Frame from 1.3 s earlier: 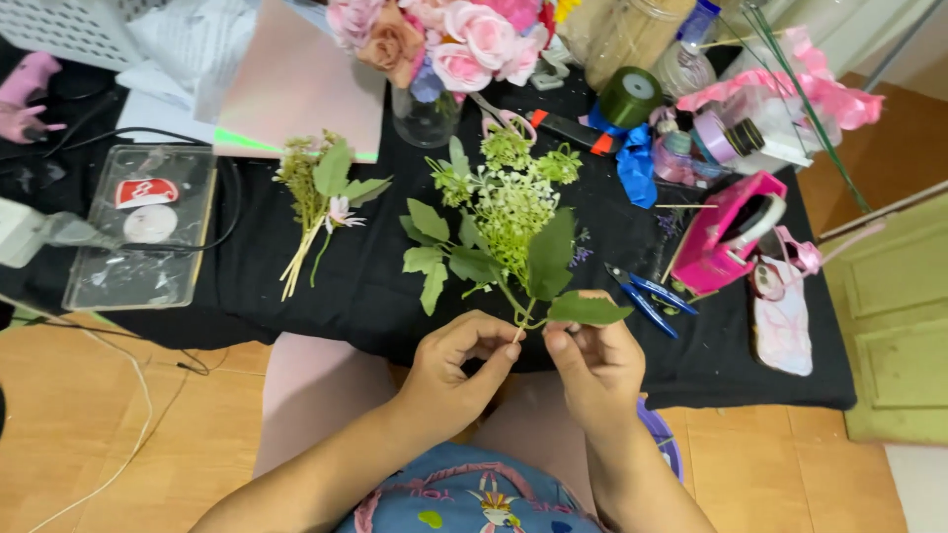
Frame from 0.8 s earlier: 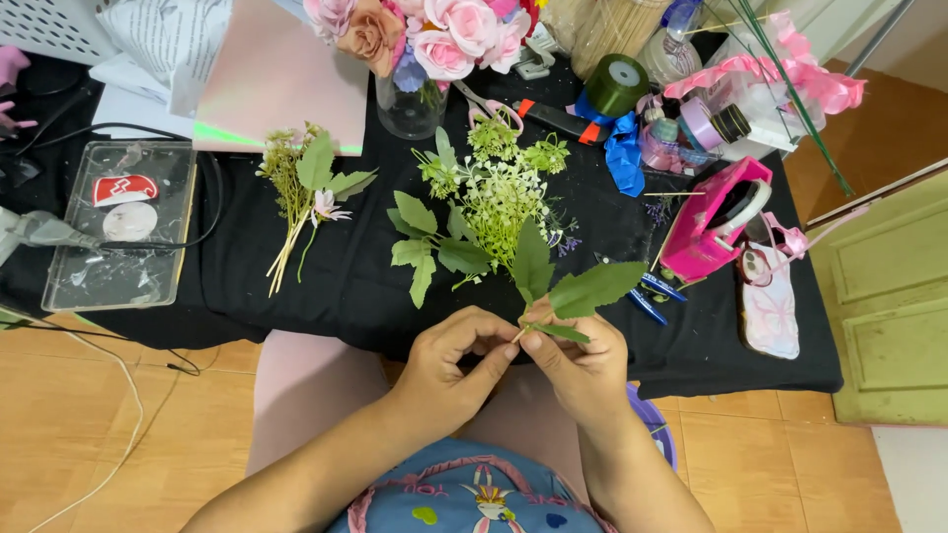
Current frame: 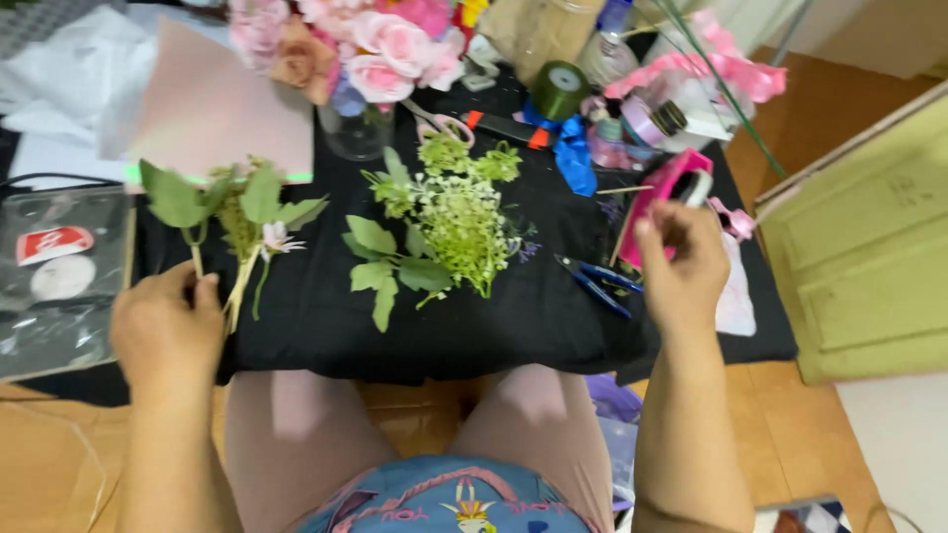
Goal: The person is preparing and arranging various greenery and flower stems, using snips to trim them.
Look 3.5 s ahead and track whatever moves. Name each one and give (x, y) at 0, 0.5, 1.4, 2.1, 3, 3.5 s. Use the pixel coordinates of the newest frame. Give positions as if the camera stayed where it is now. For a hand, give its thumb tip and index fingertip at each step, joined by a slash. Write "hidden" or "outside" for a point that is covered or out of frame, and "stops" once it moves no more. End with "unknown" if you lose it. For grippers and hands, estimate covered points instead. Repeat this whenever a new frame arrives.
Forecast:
green leafy sprig: (388, 264) (388, 264) (388, 264) (400, 266) (365, 225) (385, 233)
left hand: (204, 280)/(194, 267) (206, 283)/(188, 266) (359, 298)/(354, 284) (385, 264)/(390, 264) (356, 247)/(307, 206) (362, 281)/(375, 262)
right hand: (642, 224)/(651, 214) (614, 197)/(611, 167) (608, 192)/(607, 194) (622, 173)/(617, 180) (634, 151)/(633, 156) (598, 176)/(596, 180)

